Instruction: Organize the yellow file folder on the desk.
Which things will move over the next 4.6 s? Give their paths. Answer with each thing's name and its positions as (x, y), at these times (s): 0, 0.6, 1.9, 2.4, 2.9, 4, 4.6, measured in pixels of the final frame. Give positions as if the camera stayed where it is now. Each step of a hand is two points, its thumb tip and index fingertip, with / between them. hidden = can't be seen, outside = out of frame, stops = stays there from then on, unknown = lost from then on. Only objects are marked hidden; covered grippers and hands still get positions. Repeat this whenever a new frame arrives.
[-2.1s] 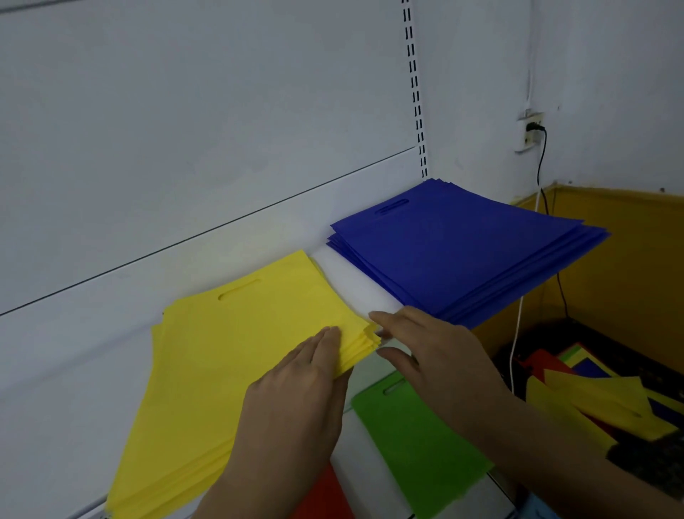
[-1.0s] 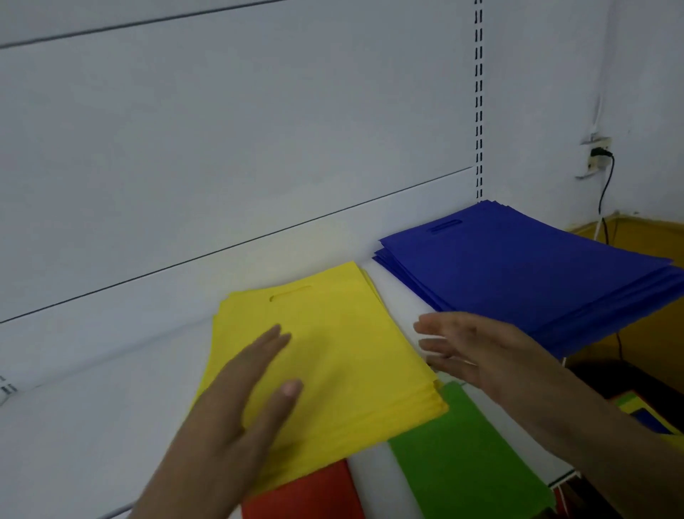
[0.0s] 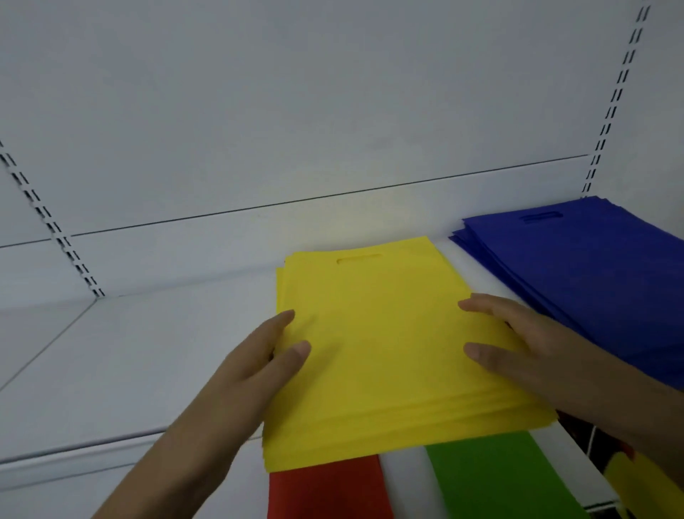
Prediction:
stack of yellow bags with cut-out handles: (385, 342) (389, 340) (378, 328) (380, 337) (389, 350) (382, 345) (344, 335)
left hand: (307, 353)/(302, 304) (354, 241)/(338, 259) (357, 253)/(342, 259) (331, 246)/(333, 256) (299, 293)/(313, 293) (276, 269)/(283, 274) (266, 264)/(270, 279)
right hand: (465, 348)/(453, 299) (418, 413)/(397, 372) (393, 380)/(377, 360) (395, 439)/(393, 372) (529, 304)/(509, 291) (452, 244)/(444, 265) (406, 237)/(388, 262)

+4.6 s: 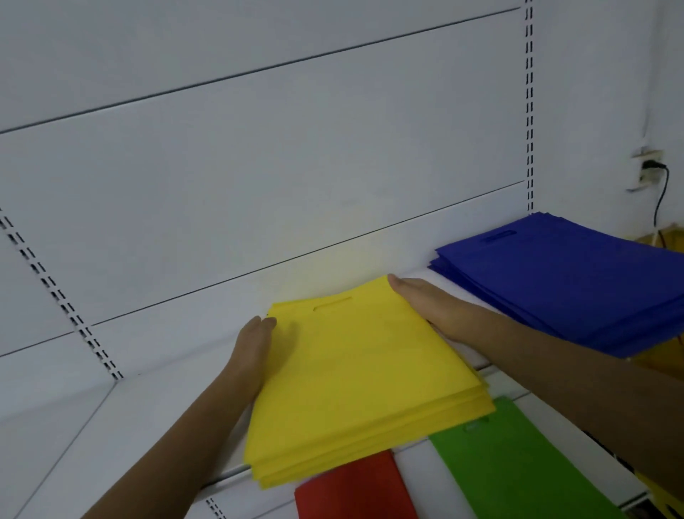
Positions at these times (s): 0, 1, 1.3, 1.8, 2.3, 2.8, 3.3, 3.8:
stack of yellow bags with cut-out handles: (353, 369) (324, 376) (334, 382) (331, 381) (324, 376) (328, 369) (326, 371) (326, 374)
left hand: (273, 319)/(278, 331) (226, 377)/(249, 374) (246, 374)/(264, 379) (249, 374)/(264, 364) (331, 510)/(321, 400) (301, 500)/(314, 433) (287, 489)/(321, 440) (324, 486)/(330, 443)
right hand: (388, 274)/(378, 297) (405, 305)/(399, 315) (402, 313)/(392, 320) (399, 352)/(392, 327) (391, 414)/(371, 371) (389, 419)/(370, 392) (395, 425)/(370, 395) (396, 424)/(377, 399)

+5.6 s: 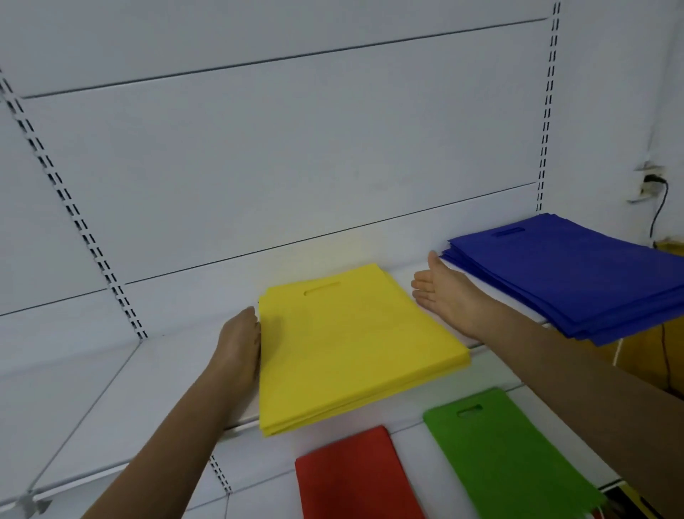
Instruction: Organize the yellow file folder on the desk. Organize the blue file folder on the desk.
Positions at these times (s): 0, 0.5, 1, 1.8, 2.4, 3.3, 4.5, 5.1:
stack of yellow bags with cut-out handles: (344, 342) (347, 341) (345, 346) (452, 293) stops
stack of blue bags with cut-out handles: (566, 270) (566, 270) (566, 270) (577, 280) (571, 284) (531, 291) (576, 274) (591, 270)
left hand: (261, 313)/(273, 324) (268, 306)/(272, 317) (263, 306)/(278, 310) (527, 266)/(486, 254) (507, 261)/(476, 256) (441, 249)/(437, 256) (515, 270)/(487, 260) (649, 316)/(572, 270)
right hand: (424, 252)/(416, 279) (402, 260)/(392, 278) (414, 260)/(407, 279) (621, 238)/(609, 233) (590, 252)/(573, 235) (542, 224)/(533, 223) (611, 234)/(588, 232) (644, 304)/(597, 283)

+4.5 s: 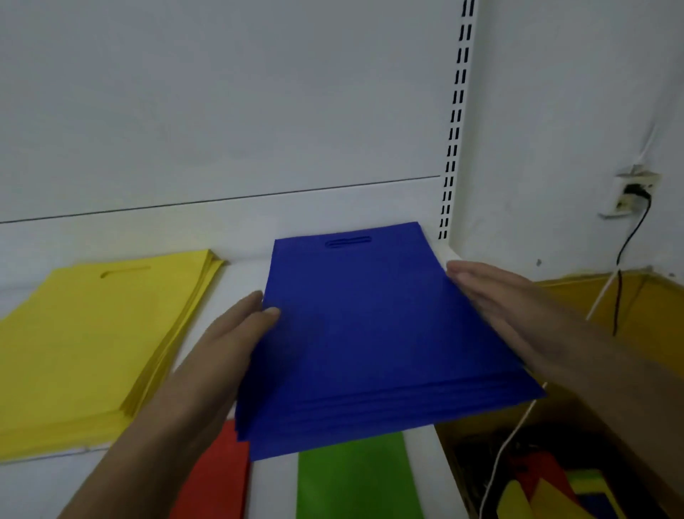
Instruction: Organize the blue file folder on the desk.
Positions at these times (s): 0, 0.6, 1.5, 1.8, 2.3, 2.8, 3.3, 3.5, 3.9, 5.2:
stack of blue bags with cut-out handles: (369, 326) (374, 329) (370, 316) (374, 316) (382, 314) (385, 320) (372, 335) (369, 340) (361, 334) (342, 332)
left hand: (274, 308)/(269, 283) (360, 437)/(344, 325) (310, 346)/(305, 306) (259, 305)/(265, 290) (273, 305)/(275, 286) (332, 231)/(322, 245) (320, 238)/(314, 254) (318, 241)/(322, 262) (303, 247)/(298, 264) (326, 262)/(316, 260)
right hand: (451, 274)/(438, 263) (415, 398)/(408, 342) (394, 397)/(390, 338) (357, 374)/(356, 350) (350, 383)/(350, 365) (386, 363)/(385, 359) (490, 379)/(496, 342) (461, 425)/(519, 396) (381, 387)/(471, 386) (387, 361)/(491, 386)

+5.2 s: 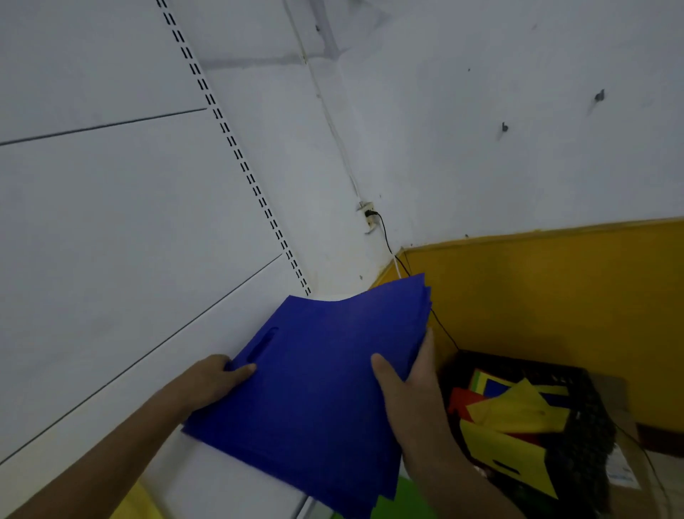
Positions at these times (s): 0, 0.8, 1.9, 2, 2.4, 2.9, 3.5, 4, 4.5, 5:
stack of blue bags with cut-out handles: (321, 385) (321, 392) (314, 388) (314, 389) (310, 387) (316, 391) (313, 394) (301, 390) (309, 395) (306, 408)
left hand: (254, 362)/(237, 374) (246, 369)/(230, 372) (242, 364)/(242, 370) (243, 365)/(240, 371) (237, 369)/(241, 362) (242, 366)/(245, 354) (241, 366)/(242, 359) (243, 364)/(244, 366) (238, 366)/(242, 352) (243, 344)/(252, 343)
right hand: (377, 348)/(423, 314) (387, 350)/(441, 309) (381, 373)/(422, 330) (379, 371)/(425, 330) (376, 369)/(419, 326) (383, 376)/(421, 329) (390, 362)/(424, 323) (368, 362)/(418, 325) (390, 345)/(448, 315) (383, 358)/(430, 318)

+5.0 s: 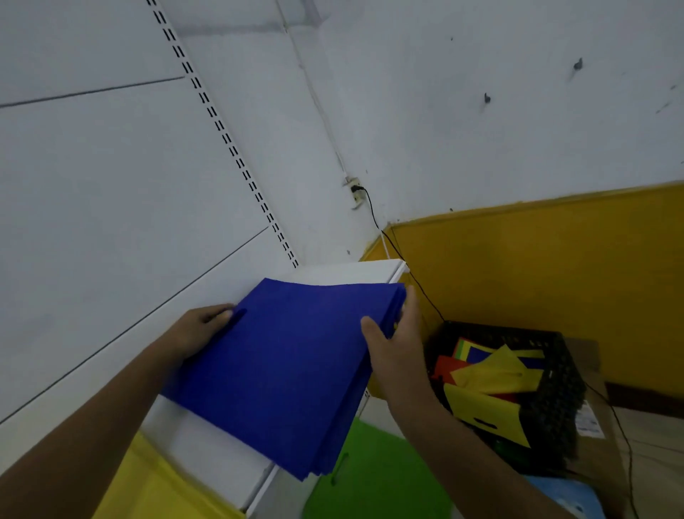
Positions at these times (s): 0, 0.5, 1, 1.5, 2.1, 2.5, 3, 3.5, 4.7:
stack of blue bags with cut-out handles: (294, 364) (304, 351) (298, 352) (295, 352) (297, 343) (300, 339) (309, 326) (318, 321) (308, 338)
left hand: (232, 310)/(241, 310) (216, 330)/(219, 338) (222, 392)/(231, 389) (169, 389)/(156, 407) (203, 359)/(202, 358) (203, 354)/(213, 359) (246, 381)/(260, 375) (276, 362)/(285, 352) (247, 336)/(215, 340)
right hand: (364, 315)/(407, 278) (366, 251)/(366, 236) (325, 273)/(317, 283) (315, 252)/(313, 257) (290, 282)/(282, 275) (295, 281)/(284, 270) (329, 261)/(320, 267) (337, 273)/(323, 272) (334, 295)/(312, 286)

